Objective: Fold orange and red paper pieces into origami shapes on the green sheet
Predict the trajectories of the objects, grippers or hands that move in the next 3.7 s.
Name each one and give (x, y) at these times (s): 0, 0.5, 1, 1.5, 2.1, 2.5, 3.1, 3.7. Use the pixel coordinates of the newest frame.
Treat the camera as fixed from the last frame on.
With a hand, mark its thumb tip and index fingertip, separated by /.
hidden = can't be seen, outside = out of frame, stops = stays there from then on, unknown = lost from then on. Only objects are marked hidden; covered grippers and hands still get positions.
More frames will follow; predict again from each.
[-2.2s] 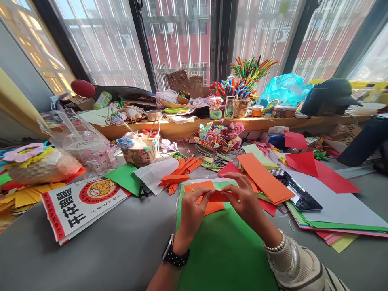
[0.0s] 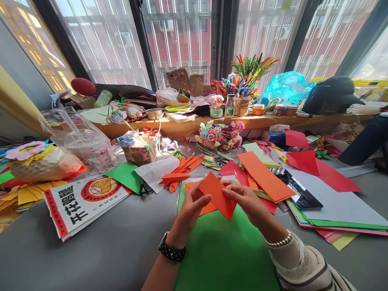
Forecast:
orange origami paper piece: (218, 195) (213, 193) (214, 194) (215, 194) (217, 197) (218, 196) (218, 194) (224, 190)
left hand: (212, 195)/(215, 177) (214, 188)/(213, 180) (216, 188)/(214, 182) (215, 188)/(214, 180) (215, 188)/(214, 180) (215, 190)/(219, 184) (217, 192)/(221, 189) (220, 195)/(225, 191)
right hand: (224, 190)/(224, 199) (215, 206)/(216, 179) (216, 203)/(212, 192) (216, 203)/(213, 191) (220, 196)/(217, 187) (227, 189)/(220, 184) (229, 190)/(225, 188) (230, 190)/(224, 189)

